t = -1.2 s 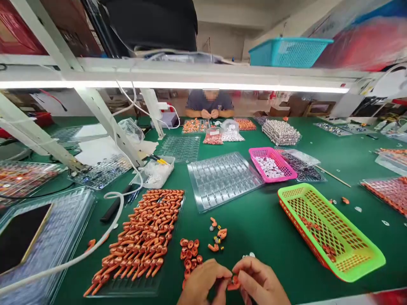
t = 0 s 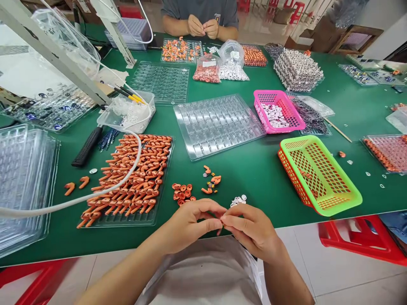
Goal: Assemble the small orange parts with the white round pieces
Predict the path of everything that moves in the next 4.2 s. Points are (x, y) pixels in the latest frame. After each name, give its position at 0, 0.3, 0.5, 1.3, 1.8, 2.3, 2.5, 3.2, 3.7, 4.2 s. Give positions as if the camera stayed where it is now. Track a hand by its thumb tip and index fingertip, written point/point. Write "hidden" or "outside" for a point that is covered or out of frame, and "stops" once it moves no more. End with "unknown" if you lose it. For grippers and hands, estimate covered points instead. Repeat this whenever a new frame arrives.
orange earbud shell with stem: (221, 219) (222, 231) (225, 225) (230, 213) (232, 215) (230, 214) (232, 212) (232, 212) (231, 220) (228, 216)
left hand: (224, 222)/(229, 215) (228, 237)/(226, 229) (230, 227)/(227, 223) (227, 215)/(233, 211) (234, 221)/(233, 213) (230, 215)/(233, 212) (231, 213)/(234, 209) (231, 217)/(236, 209) (231, 223)/(238, 218) (231, 219)/(232, 213)
right hand: (232, 227)/(220, 220) (230, 228)/(220, 219) (232, 224)/(224, 215) (237, 218)/(232, 215) (238, 221)/(236, 217) (237, 225)/(235, 222) (235, 226)/(233, 223) (238, 219)/(232, 216) (232, 219)/(235, 221) (232, 218)/(229, 221)

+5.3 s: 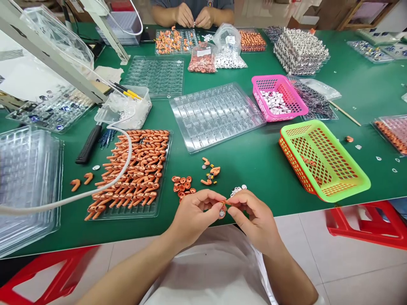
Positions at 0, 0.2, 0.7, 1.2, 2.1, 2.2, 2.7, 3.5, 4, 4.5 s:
orange earbud shell with stem: (226, 203) (225, 201) (229, 201) (231, 200) (231, 202) (230, 204) (228, 207) (229, 209) (231, 210) (234, 210)
left hand: (224, 206)/(227, 204) (223, 204)/(225, 201) (226, 204)/(228, 200) (226, 203)/(230, 198) (225, 210)/(235, 201) (224, 210)/(233, 205) (227, 211)/(230, 209) (223, 211)/(231, 210) (225, 211)/(234, 210) (227, 210)/(236, 211)
right hand: (230, 211)/(229, 208) (223, 224)/(225, 215) (232, 214)/(229, 211) (232, 211)/(232, 209) (233, 212)/(234, 205) (233, 212)/(232, 206) (234, 214)/(231, 206) (235, 214)/(230, 205) (235, 217)/(232, 206) (238, 216)/(237, 205)

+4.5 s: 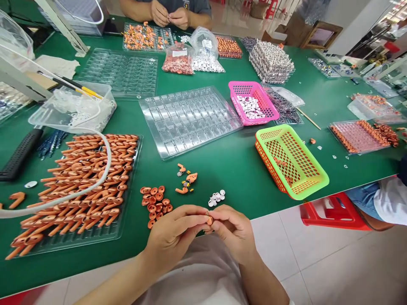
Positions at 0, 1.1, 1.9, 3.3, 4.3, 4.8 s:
orange earbud shell with stem: (209, 220) (207, 222) (205, 222) (202, 219) (197, 240) (197, 239)
left hand: (202, 221)/(211, 221) (201, 224)/(209, 221) (199, 224)/(207, 224) (194, 230)/(206, 223) (196, 244)/(195, 241) (198, 242)/(198, 237)
right hand: (213, 226)/(211, 215) (213, 225)/(210, 215) (211, 229)/(205, 217) (204, 227)/(199, 221) (207, 240)/(188, 236) (207, 236)/(191, 237)

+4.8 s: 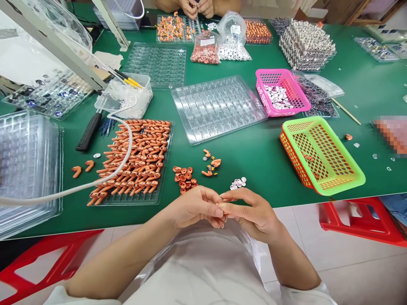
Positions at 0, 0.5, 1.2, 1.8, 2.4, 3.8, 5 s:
orange earbud shell with stem: (224, 213) (226, 211) (229, 204) stops
left hand: (226, 215)/(224, 212) (228, 210)/(226, 209) (228, 207)/(234, 206) (226, 214)/(238, 210) (225, 209)/(235, 205) (228, 205)/(223, 203) (234, 216)/(237, 194)
right hand: (231, 213)/(221, 209) (236, 211)/(223, 205) (232, 208)/(230, 202) (231, 211)/(231, 206) (233, 207)/(232, 203) (227, 211)/(226, 191) (232, 212)/(225, 200)

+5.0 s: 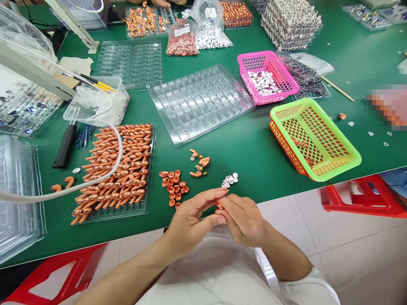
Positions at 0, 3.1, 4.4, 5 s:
orange earbud shell with stem: (219, 206) (239, 197) (73, 214) (83, 211)
small round orange cap: (220, 206) (239, 197) (73, 216) hidden
left hand: (224, 217)/(226, 193) (238, 205)/(235, 202) (71, 222)/(78, 219) (85, 214)/(93, 210)
right hand: (222, 213)/(213, 202) (243, 207)/(236, 192) unknown

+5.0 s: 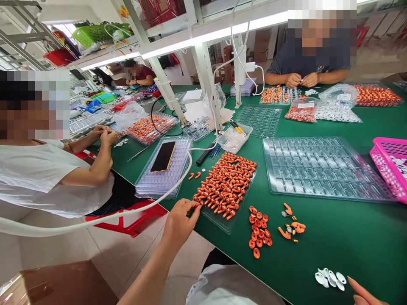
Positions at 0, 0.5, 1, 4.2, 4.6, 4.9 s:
orange earbud shell with stem: (285, 234) (285, 234) (288, 234) hidden hidden (319, 300)
left hand: (199, 206)/(200, 206) (227, 225)/(226, 218) (292, 247)/(299, 246) unknown

